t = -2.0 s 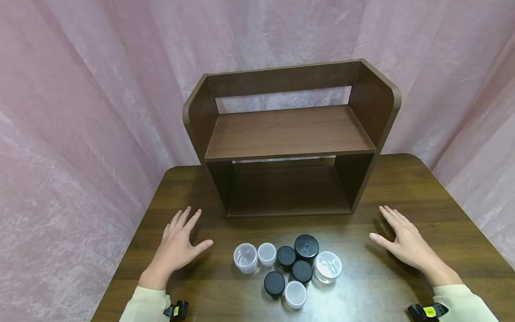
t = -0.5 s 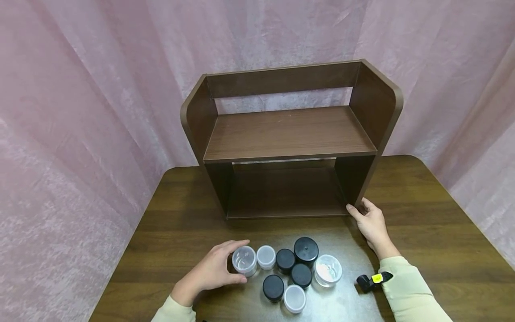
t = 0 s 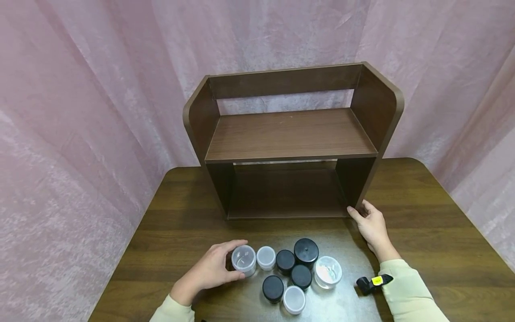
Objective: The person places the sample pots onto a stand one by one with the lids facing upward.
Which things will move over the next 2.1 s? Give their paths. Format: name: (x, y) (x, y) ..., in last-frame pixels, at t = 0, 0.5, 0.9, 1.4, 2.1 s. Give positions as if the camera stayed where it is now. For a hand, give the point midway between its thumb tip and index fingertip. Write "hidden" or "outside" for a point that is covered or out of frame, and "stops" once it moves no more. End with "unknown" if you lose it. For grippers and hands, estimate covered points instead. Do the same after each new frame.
large clear plastic pot: (244, 260) (243, 247) (252, 233) (275, 212) (317, 158)
left hand: (244, 256) (241, 248) (251, 232) (274, 211) (314, 154)

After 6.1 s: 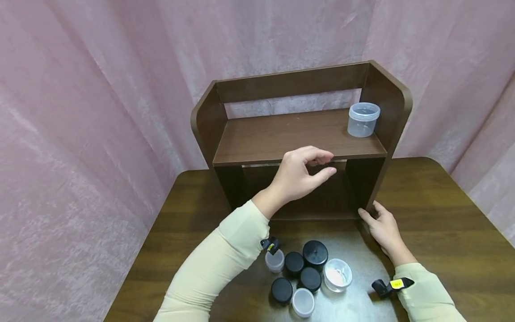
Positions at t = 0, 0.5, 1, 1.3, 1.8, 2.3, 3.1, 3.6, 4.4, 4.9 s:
small clear plastic pot: (274, 261) (274, 261) (274, 261) (274, 261) (275, 261) (276, 253) (278, 240) (292, 218) (326, 190) (355, 156)
left hand: (330, 165) (297, 218) (274, 248) (273, 257) (272, 258) unknown

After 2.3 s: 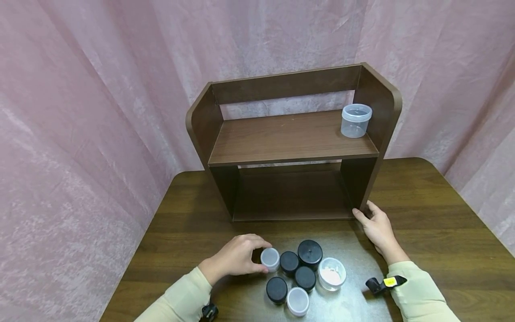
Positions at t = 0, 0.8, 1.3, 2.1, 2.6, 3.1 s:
small clear plastic pot: (271, 252) (273, 239) (286, 217) (319, 189) (346, 156) (352, 139)

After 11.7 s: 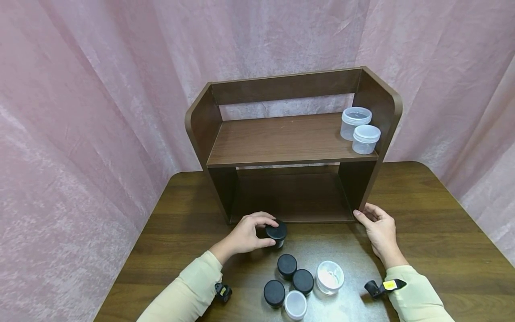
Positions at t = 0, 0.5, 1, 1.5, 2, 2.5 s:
large black plastic pot: (276, 233) (280, 231) (292, 226) (302, 213) (310, 187) hidden
left hand: (275, 234) (279, 234) (287, 228) (297, 215) (304, 188) unknown

